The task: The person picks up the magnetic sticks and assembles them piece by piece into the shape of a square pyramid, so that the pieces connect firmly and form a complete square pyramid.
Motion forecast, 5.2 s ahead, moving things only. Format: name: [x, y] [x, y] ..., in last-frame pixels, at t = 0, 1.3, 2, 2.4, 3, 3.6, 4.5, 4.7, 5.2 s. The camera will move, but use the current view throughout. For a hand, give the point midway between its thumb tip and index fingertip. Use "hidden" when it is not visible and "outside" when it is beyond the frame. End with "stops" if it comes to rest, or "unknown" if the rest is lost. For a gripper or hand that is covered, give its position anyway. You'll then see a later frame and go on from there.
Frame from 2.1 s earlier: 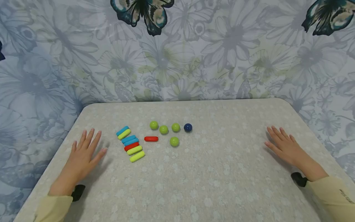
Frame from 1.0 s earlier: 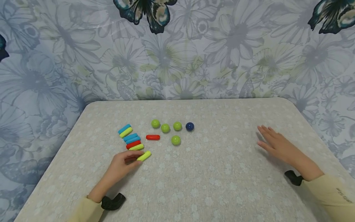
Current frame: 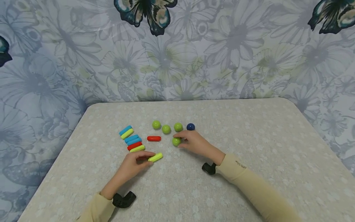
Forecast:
yellow-green magnetic stick: [155, 158] [183, 162] [183, 163] [183, 163] [183, 162] [183, 162] [183, 162] [183, 162] [184, 160]
green magnetic ball: [177, 142] [180, 141] [200, 160] [195, 162] stops
green magnetic ball: [156, 125] [156, 125] [156, 125] [156, 125] [156, 125] [156, 125] [162, 152] [166, 161] [171, 158]
left hand: [150, 159] [177, 163] [176, 163] [176, 163] [160, 150] [152, 123] [159, 152] [163, 161] [168, 157]
right hand: [172, 142] [175, 141] [195, 158] [190, 161] stops

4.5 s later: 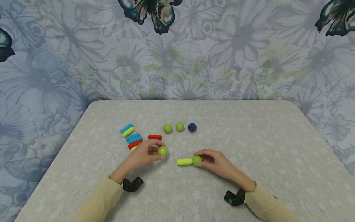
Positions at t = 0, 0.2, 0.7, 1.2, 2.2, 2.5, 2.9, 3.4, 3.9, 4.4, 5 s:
yellow-green magnetic stick: [185, 162] [185, 162] [185, 159] [191, 156] [196, 157] stops
green magnetic ball: [197, 161] [197, 161] [197, 160] [195, 170] [198, 171] stops
green magnetic ball: [163, 151] [167, 161] [173, 157] [187, 146] [193, 146] stops
yellow-green magnetic stick: [134, 149] [134, 149] [134, 149] [134, 149] [134, 149] [136, 148] [139, 147] [146, 149] [176, 144] [182, 146] [183, 145]
left hand: [160, 151] [164, 160] [169, 156] [183, 144] [180, 142] [147, 141] [133, 148] [141, 150] [170, 145] [176, 146] [166, 125]
right hand: [191, 160] [191, 160] [192, 159] [190, 164] [189, 145] stops

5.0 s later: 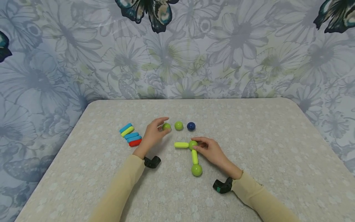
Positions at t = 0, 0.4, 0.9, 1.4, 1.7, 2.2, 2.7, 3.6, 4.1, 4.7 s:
yellow-green magnetic stick: [195, 157] [195, 157] [195, 157] [195, 157] [195, 157] [195, 157] [195, 157] [188, 165] [184, 165] [184, 167]
green magnetic ball: [197, 170] [197, 170] [197, 170] [197, 170] [197, 170] [197, 170] [197, 170] [175, 169] [171, 164] [171, 166]
green magnetic ball: [193, 146] [193, 145] [193, 145] [193, 145] [194, 145] [194, 144] [194, 145] [199, 160] [197, 166] [198, 167]
yellow-green magnetic stick: [181, 145] [181, 145] [181, 145] [181, 145] [181, 145] [181, 145] [181, 145] [194, 149] [198, 152] [197, 154]
green magnetic ball: [166, 128] [167, 127] [168, 144] [170, 146] [171, 146] [171, 145] [171, 145] [190, 139] [198, 142] [197, 142]
left hand: [165, 124] [166, 126] [166, 144] [168, 144] [167, 144] [182, 160] [193, 170] [172, 166] [167, 160] [167, 161]
right hand: [188, 143] [188, 143] [188, 143] [189, 143] [189, 143] [190, 142] [189, 143] [195, 159] [195, 160] [193, 140]

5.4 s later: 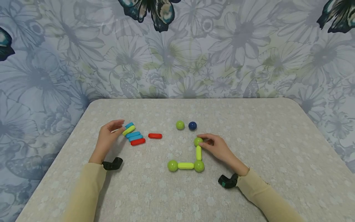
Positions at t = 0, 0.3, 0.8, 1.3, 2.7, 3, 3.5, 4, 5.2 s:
blue magnetic stick: [129, 126] [129, 125] [128, 124] [177, 139] [186, 144] stops
green magnetic ball: [180, 125] [180, 125] [180, 125] [180, 125] [180, 125] [180, 125] [173, 135] [174, 143] [174, 144]
left hand: [122, 124] [122, 125] [123, 124] [171, 138] [172, 126] [178, 123] [171, 134] [171, 142] [168, 141]

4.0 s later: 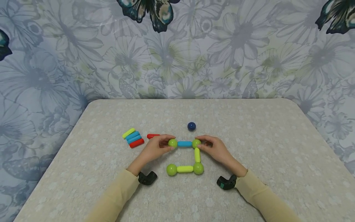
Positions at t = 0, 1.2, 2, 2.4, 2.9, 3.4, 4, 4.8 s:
yellow-green magnetic stick: [129, 133] [129, 133] [129, 132] [129, 132] [124, 130] [143, 142] [169, 157] [171, 157]
left hand: [170, 143] [167, 142] [126, 130] [125, 130] [121, 128] [139, 139] [165, 154] [165, 150]

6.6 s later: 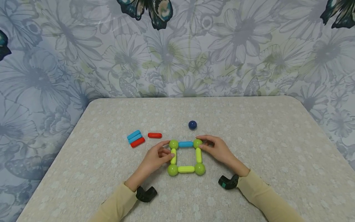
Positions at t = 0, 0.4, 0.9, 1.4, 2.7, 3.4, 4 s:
red magnetic stick: [138, 142] [138, 142] [138, 142] [138, 142] [160, 150] [173, 160] [172, 161]
left hand: [168, 148] [168, 148] [168, 149] [139, 133] [156, 150] [169, 159] [167, 159]
right hand: [193, 142] [193, 142] [193, 142] [193, 142] [193, 142] [193, 142] [196, 152]

